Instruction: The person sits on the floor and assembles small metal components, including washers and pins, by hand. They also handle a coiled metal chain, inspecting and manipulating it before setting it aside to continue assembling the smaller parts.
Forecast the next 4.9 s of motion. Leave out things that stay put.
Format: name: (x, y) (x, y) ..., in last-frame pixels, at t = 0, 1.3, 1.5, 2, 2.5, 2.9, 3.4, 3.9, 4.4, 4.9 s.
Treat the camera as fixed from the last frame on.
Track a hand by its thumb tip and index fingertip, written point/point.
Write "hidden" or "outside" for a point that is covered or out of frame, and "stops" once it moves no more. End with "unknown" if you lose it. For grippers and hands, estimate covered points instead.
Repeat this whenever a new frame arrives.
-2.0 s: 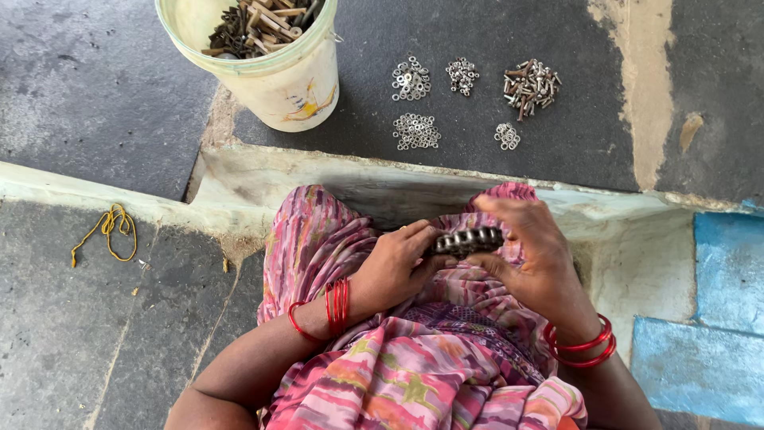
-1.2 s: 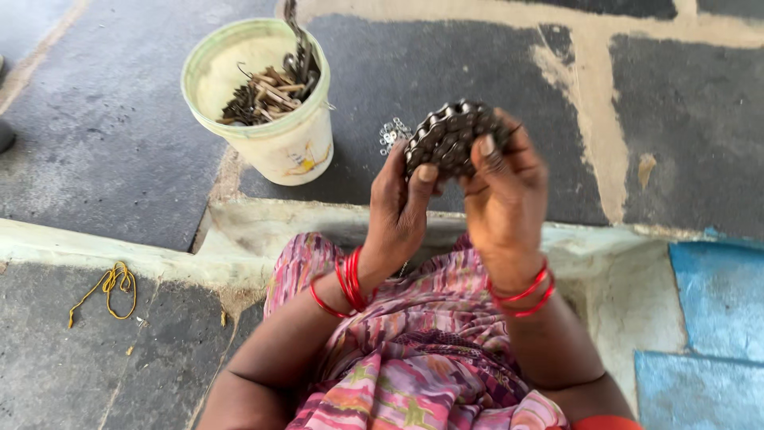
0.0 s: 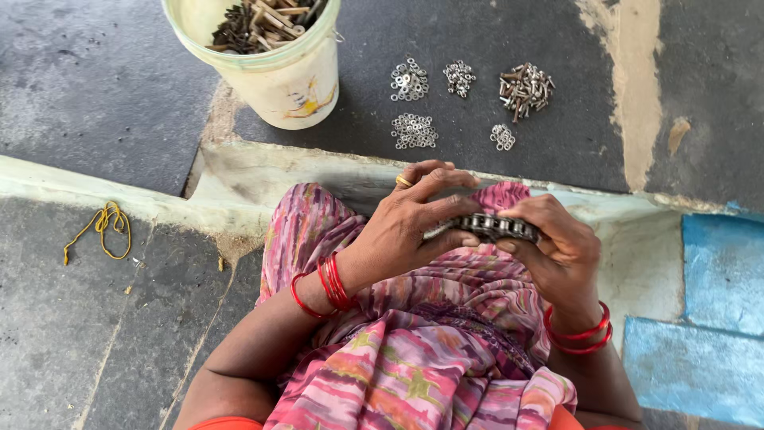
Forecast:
coiled metal roller chain: (489, 227) (481, 228) (492, 226) (487, 203) (465, 219) (476, 234) (483, 237) (506, 222) (505, 226) (500, 220)
left hand: (467, 243)/(470, 210) (450, 243)/(457, 204) (464, 253)/(473, 203) (471, 241)/(458, 205) (442, 238)/(437, 212) (460, 253)/(455, 219) (463, 259)/(458, 212) (472, 243)/(477, 210) (459, 240)/(464, 204) (445, 227)/(445, 197)
right hand: (497, 241)/(506, 215) (484, 243)/(486, 219) (500, 239)/(513, 213) (514, 214)/(513, 189) (473, 251)/(476, 193) (477, 260)/(477, 217) (477, 255)/(489, 228) (529, 248)/(536, 207) (524, 243)/(527, 216) (511, 238)/(521, 211)

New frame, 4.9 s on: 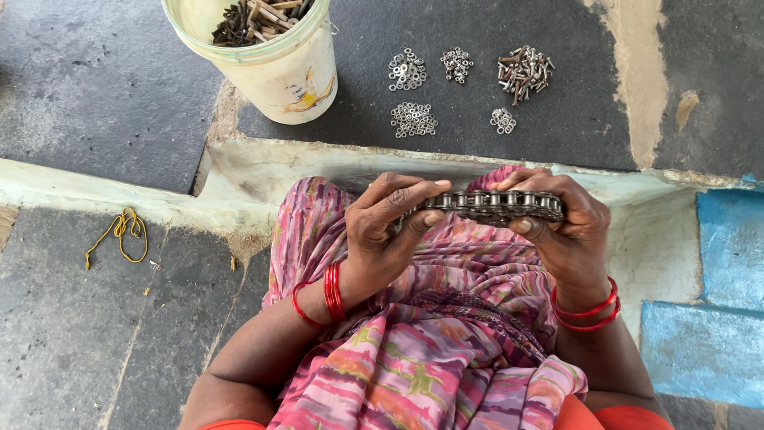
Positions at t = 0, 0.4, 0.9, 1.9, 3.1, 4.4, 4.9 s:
coiled metal roller chain: (495, 207) (514, 208) (523, 188) (479, 193) (502, 195) (542, 185) (529, 173)
left hand: (441, 215)/(440, 185) (462, 229)/(464, 189) (460, 209)/(469, 179) (440, 218)/(435, 192) (474, 212)/(466, 179) (454, 195)/(463, 164) (419, 82)/(442, 64)
right hand: (508, 224)/(518, 198) (536, 229)/(536, 202) (553, 198)/(553, 170) (484, 218)/(521, 133) (522, 217)/(537, 169) (544, 191)/(580, 178) (523, 183)/(555, 167)

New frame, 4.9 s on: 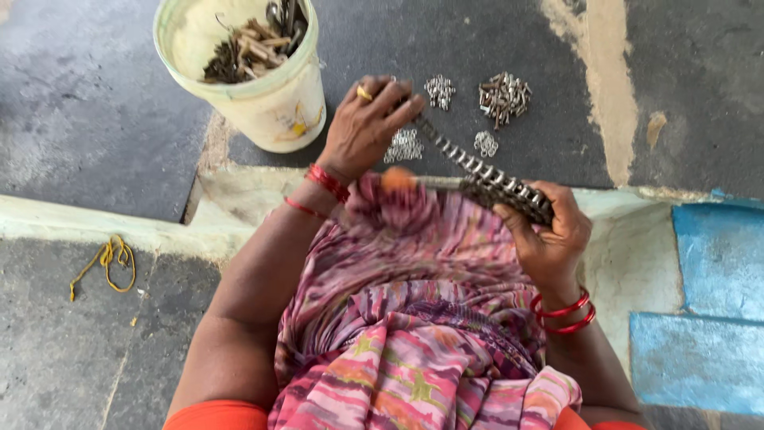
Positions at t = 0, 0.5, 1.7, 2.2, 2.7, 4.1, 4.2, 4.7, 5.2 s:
coiled metal roller chain: (506, 196) (494, 218) (459, 253) (486, 240) (553, 221) (607, 192) (624, 196) (654, 213) (569, 234)
left hand: (399, 114)/(420, 98) (444, 245)/(453, 192) (439, 267)/(447, 235) (459, 257)/(464, 203) (441, 266)/(450, 233) (327, 187)/(338, 172) (358, 203)/(367, 183) (399, 235)/(409, 233) (485, 241)/(496, 197)
right hand: (501, 206)/(530, 190) (503, 227)/(529, 208) (442, 273)/(446, 218) (479, 259)/(508, 232) (551, 240)/(608, 214) (604, 206)/(650, 185) (619, 212)/(667, 188) (664, 249)/(701, 207) (568, 242)/(614, 223)

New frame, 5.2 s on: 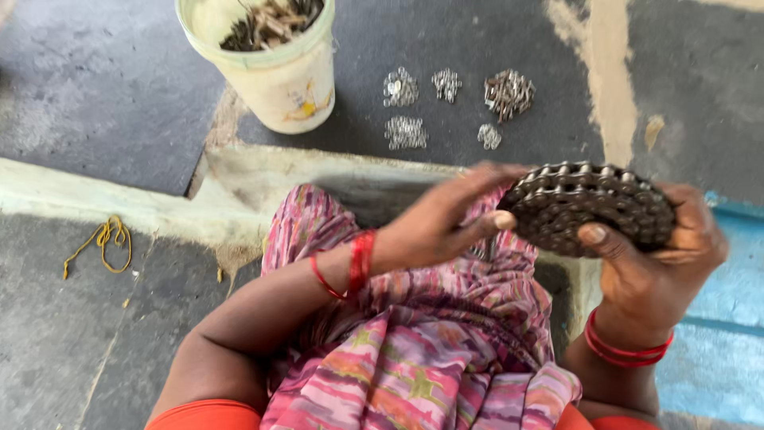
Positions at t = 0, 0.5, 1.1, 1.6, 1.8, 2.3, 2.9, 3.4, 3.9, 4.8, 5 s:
coiled metal roller chain: (585, 211) (575, 213) (566, 213) (551, 215) (546, 213) (549, 219) (562, 229) (521, 231) (530, 225) (609, 226) (587, 225)
left hand: (503, 216)/(515, 175) (503, 230)/(519, 195) (497, 221)/(504, 206) (496, 225)/(502, 208) (490, 220)/(494, 199) (497, 239)/(494, 213) (501, 244)/(512, 224) (462, 178)/(452, 154) (380, 88)/(370, 88) (518, 261)/(524, 201) (537, 257)/(525, 221)
right hand: (583, 221)/(629, 204) (593, 230)/(636, 203) (589, 227)/(612, 198) (562, 221)/(593, 200) (555, 216)/(587, 197) (565, 216)/(588, 198) (588, 245)/(610, 215) (499, 251)/(549, 184) (510, 232)/(556, 177) (651, 221)/(724, 190) (628, 220)/(701, 190)

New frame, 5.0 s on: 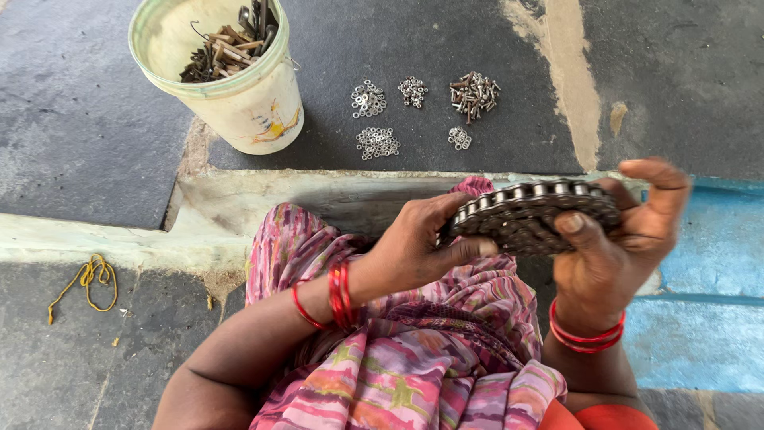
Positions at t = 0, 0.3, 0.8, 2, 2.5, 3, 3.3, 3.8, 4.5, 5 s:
coiled metal roller chain: (535, 219) (493, 200) (442, 167) (458, 216) (464, 202) (451, 199) (440, 190) (422, 198) (435, 222) (428, 207)
left hand: (494, 255)/(480, 220) (457, 214)/(456, 186) (404, 186)/(405, 160) (428, 213)/(427, 177) (435, 232)/(438, 200) (423, 223)/(423, 199) (416, 215)/(414, 185) (415, 219)/(402, 181) (418, 229)/(419, 195) (406, 211)/(404, 188)
right hand: (568, 210)/(630, 175) (519, 203)/(559, 135) (458, 217)/(468, 166) (460, 229)/(476, 179) (473, 205)/(492, 162) (461, 210)/(464, 166) (451, 222)/(465, 150) (425, 219)/(447, 174) (449, 245)/(468, 160) (470, 213)/(507, 121)

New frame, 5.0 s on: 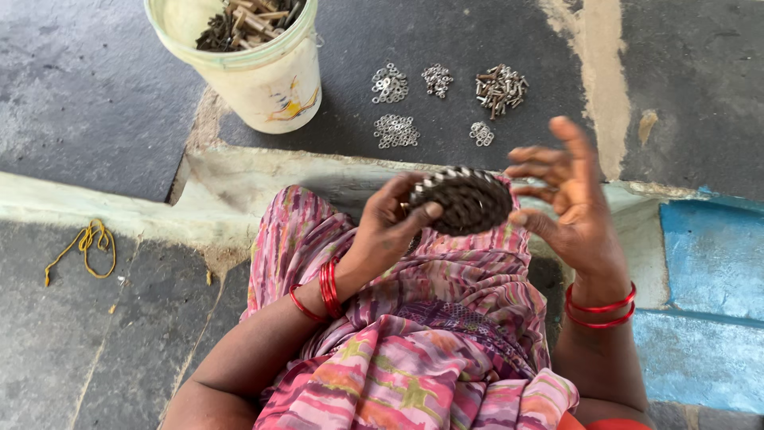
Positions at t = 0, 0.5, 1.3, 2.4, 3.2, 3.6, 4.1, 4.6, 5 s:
coiled metal roller chain: (461, 202) (477, 204) (466, 198) (457, 197) (499, 224) (493, 236) (510, 226) (541, 226) (525, 222)
left hand: (438, 204)/(436, 179) (448, 227)/(451, 206) (442, 216)/(455, 190) (424, 209)/(424, 190) (463, 244)/(464, 224) (435, 207)/(437, 192) (440, 228)/(435, 205) (489, 248)/(495, 210) (512, 259)/(507, 209)
right hand: (509, 213)/(560, 117) (495, 217)/(516, 171) (471, 226)/(482, 190) (445, 229)/(448, 193) (513, 235)/(504, 210) (507, 256)/(495, 235) (518, 245)/(512, 221) (568, 246)/(572, 210) (563, 245)/(557, 201)

